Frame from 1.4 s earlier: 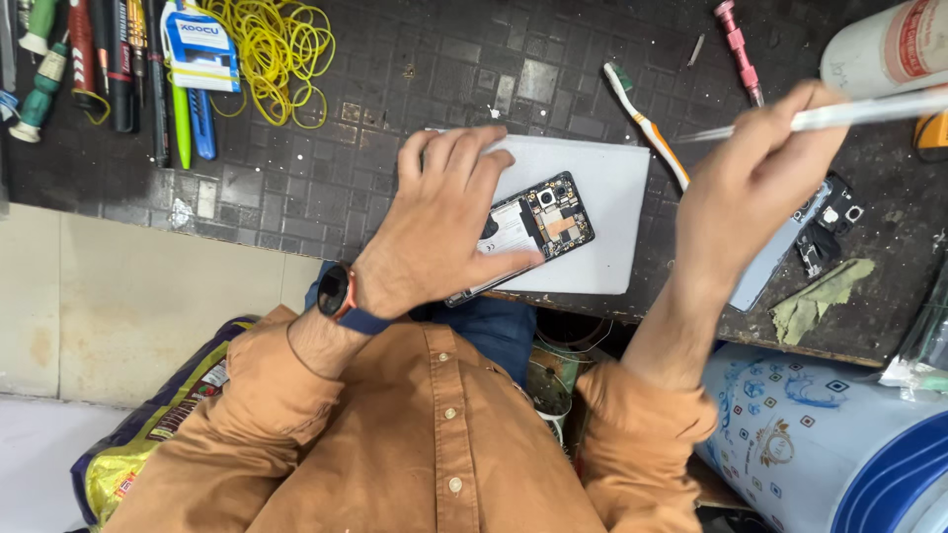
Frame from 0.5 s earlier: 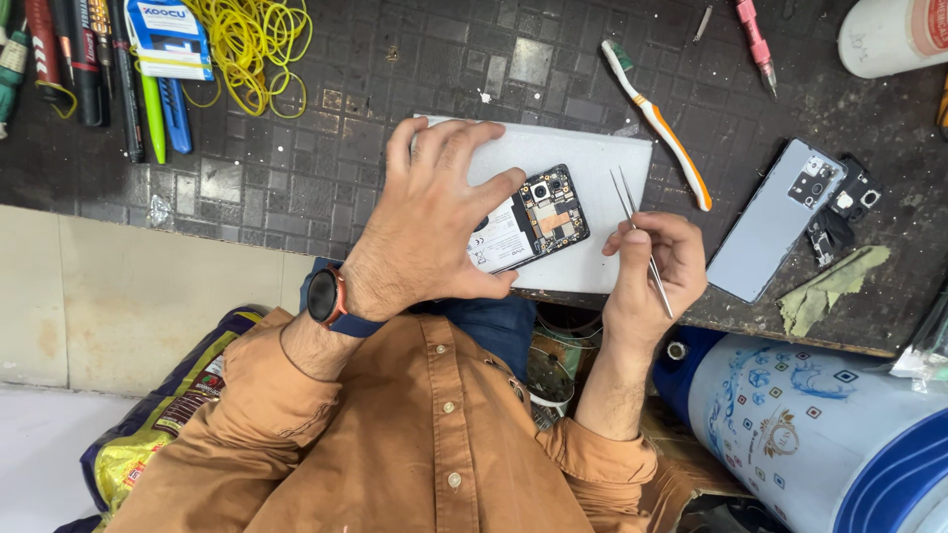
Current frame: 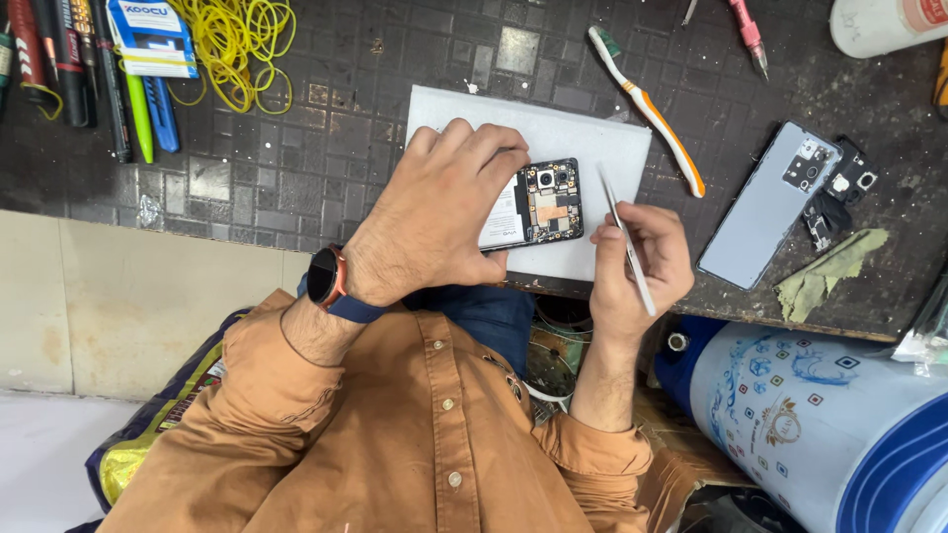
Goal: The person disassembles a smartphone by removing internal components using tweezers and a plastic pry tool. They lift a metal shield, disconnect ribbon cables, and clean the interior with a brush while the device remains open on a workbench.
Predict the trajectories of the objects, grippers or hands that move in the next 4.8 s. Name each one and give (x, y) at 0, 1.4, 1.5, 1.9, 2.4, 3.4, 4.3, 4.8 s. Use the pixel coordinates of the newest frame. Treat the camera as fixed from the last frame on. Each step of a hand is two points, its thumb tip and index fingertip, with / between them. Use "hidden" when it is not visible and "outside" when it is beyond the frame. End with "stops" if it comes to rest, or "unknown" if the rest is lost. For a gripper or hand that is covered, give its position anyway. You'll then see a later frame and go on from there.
metal tweezers: (627, 241) (620, 268) (617, 269) (626, 273) (625, 269) (623, 269) (719, 234) (727, 237)
opened smartphone with exposed circuit board: (501, 210) (499, 204) (499, 205) (500, 203) (500, 203) (502, 203) (510, 207) (523, 204)
left hand: (494, 262)/(519, 158) (503, 255)/(521, 155) (504, 255)/(522, 155) (505, 254)/(520, 154) (505, 253)/(523, 153) (504, 253)/(523, 154) (504, 251)/(516, 162) (509, 246)/(529, 143)
right hand: (613, 221)/(623, 210) (595, 231)/(602, 237) (593, 230)/(601, 235) (597, 231)/(603, 239) (596, 228)/(603, 238) (593, 226)/(601, 236) (697, 231)/(659, 234) (686, 228)/(665, 229)

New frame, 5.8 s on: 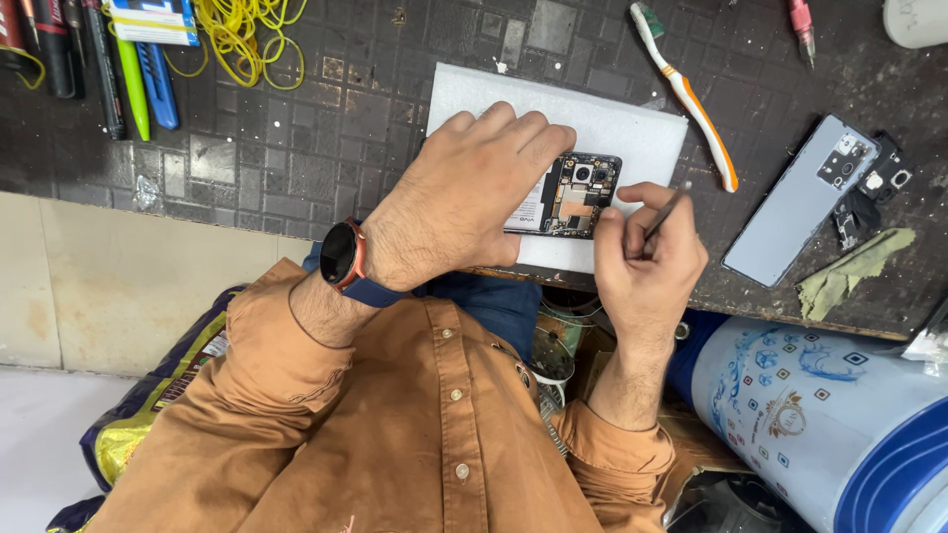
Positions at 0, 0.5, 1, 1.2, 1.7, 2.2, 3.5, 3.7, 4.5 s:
metal tweezers: (659, 219) (621, 206) (613, 167) (612, 168) (648, 172) (612, 189) (613, 190) (612, 190) (615, 174)
right hand: (614, 211)/(624, 200) (606, 199)/(612, 187) (607, 191)/(615, 182) (606, 192)/(616, 181) (627, 186)/(633, 184) (603, 199)/(608, 182) (600, 203)/(609, 190) (600, 203)/(609, 185) (605, 192)/(620, 179)

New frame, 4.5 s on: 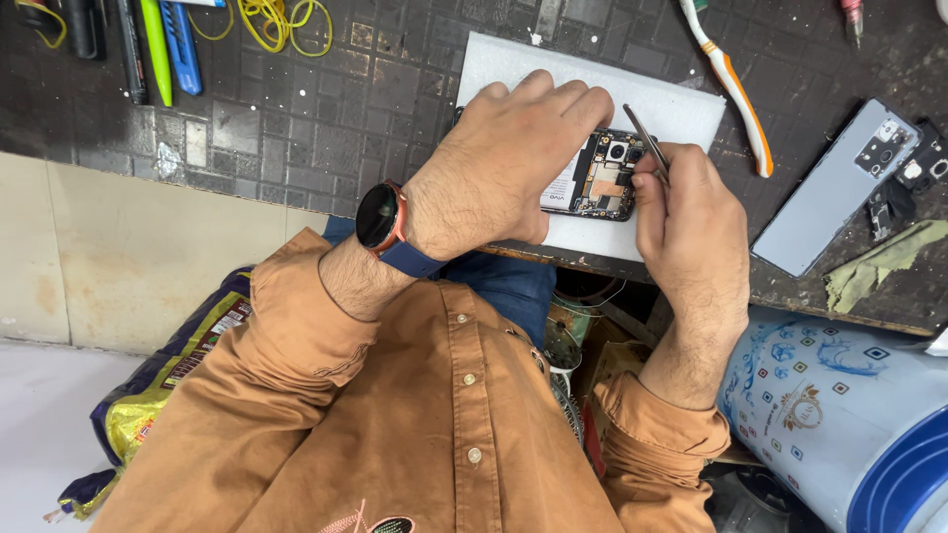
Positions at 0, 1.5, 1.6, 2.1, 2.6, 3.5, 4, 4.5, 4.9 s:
metal tweezers: (655, 154) (659, 160) (655, 172) (636, 173) (627, 179) (663, 168) (658, 168) (631, 189) (640, 187)
right hand: (643, 173)/(660, 160) (648, 169)/(663, 160) (639, 176)/(656, 163) (626, 180)/(639, 169) (626, 185)/(634, 176) (639, 174)/(644, 166) (651, 177)/(652, 157) (627, 191)/(626, 171) (637, 183)/(641, 182)

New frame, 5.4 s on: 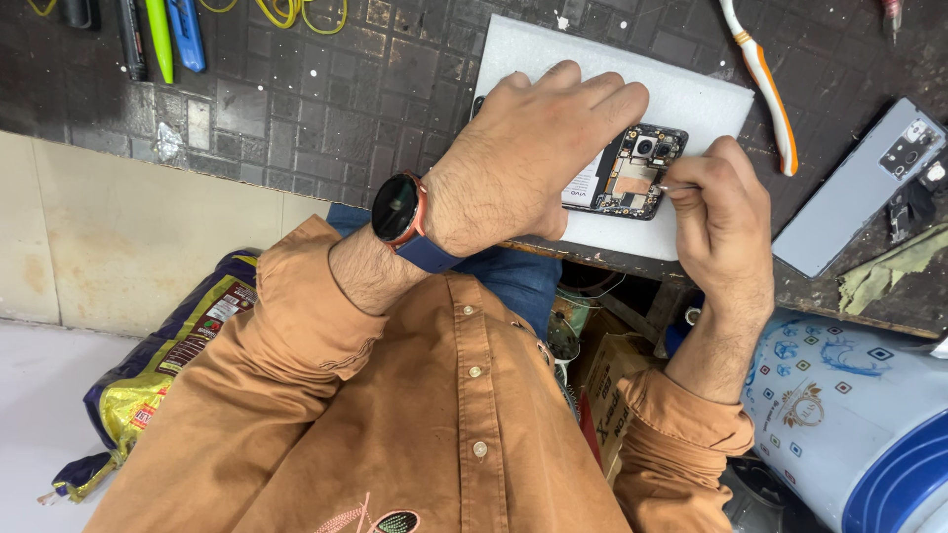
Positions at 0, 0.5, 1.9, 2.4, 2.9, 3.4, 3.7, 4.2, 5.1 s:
metal tweezers: (681, 185) (701, 184) (686, 186) (695, 189) (731, 178) (699, 193) (703, 190) (727, 174) (903, 220)
right hand: (667, 173)/(673, 177) (676, 179)/(685, 154) (684, 173)/(690, 183) (685, 174)/(696, 182) (710, 165)/(717, 175) (675, 176)/(680, 169) (675, 175)/(685, 180) (723, 159)/(721, 172) (862, 221)/(871, 220)

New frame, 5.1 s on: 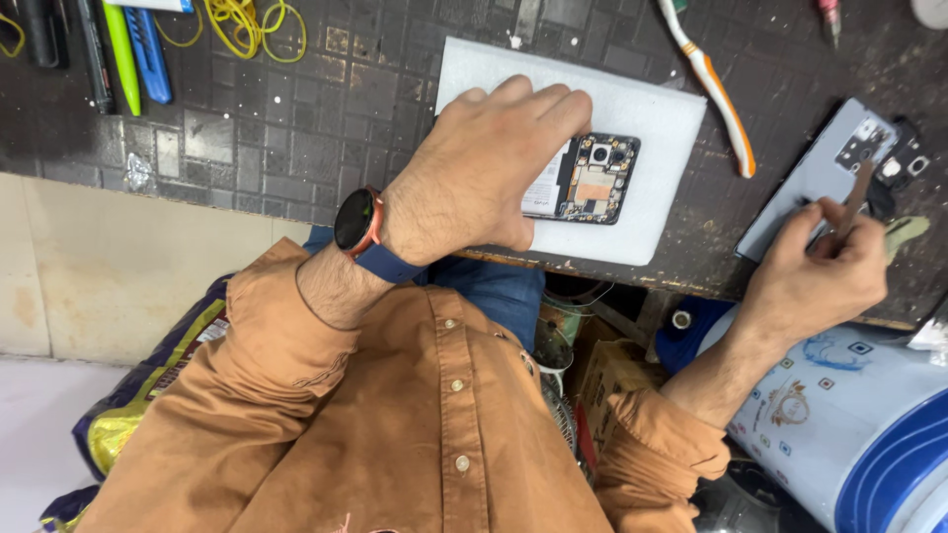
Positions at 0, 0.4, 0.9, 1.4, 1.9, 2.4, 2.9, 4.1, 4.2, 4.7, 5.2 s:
metal tweezers: (850, 210) (830, 224) (743, 181) (713, 156) (738, 165) stops
opened smartphone with exposed circuit board: (548, 176) (546, 175) (549, 178) (549, 179) (548, 178) (546, 178) (548, 188) (568, 185) (567, 181) (561, 180) (559, 177)
small dark camera module: hidden hidden hidden hidden hidden hidden hidden hidden (688, 188) (731, 203) (774, 218)
left hand: (525, 228)/(572, 129) (525, 223)/(569, 128) (525, 234)/(573, 134) (527, 228)/(575, 134) (526, 227)/(573, 135) (521, 233)/(568, 136) (534, 237)/(572, 152) (545, 235)/(592, 154) (542, 233)/(590, 146) (543, 230)/(602, 140) (538, 230)/(601, 137)
right hand: (819, 212)/(827, 212) (798, 231)/(806, 214) (737, 211)/(747, 195) (707, 185)/(731, 171) (628, 179)/(659, 168) (615, 167)/(633, 170) (596, 188)/(627, 181) (647, 192)/(668, 187) (675, 197)/(696, 193) (818, 225)/(827, 240) (819, 222)/(824, 223)

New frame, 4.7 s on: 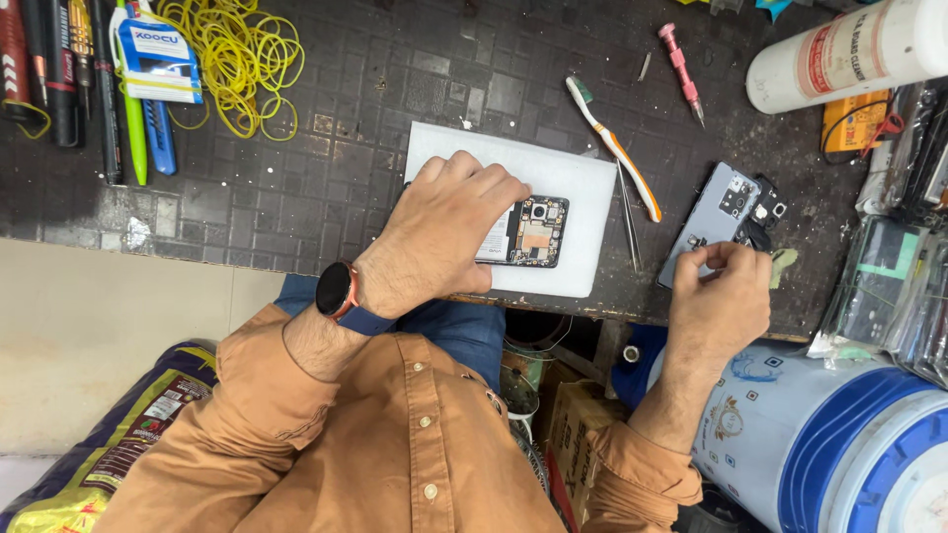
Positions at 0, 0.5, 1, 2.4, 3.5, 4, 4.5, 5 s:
small dark camera module: (624, 235) (656, 243) (687, 251) stops
right hand: (702, 251)/(711, 261) (699, 247)/(703, 248) (550, 231)/(553, 221) (524, 212)/(539, 213) (529, 219)/(545, 203) (527, 212)/(539, 198) (624, 220)/(634, 214) (737, 260)/(740, 250)

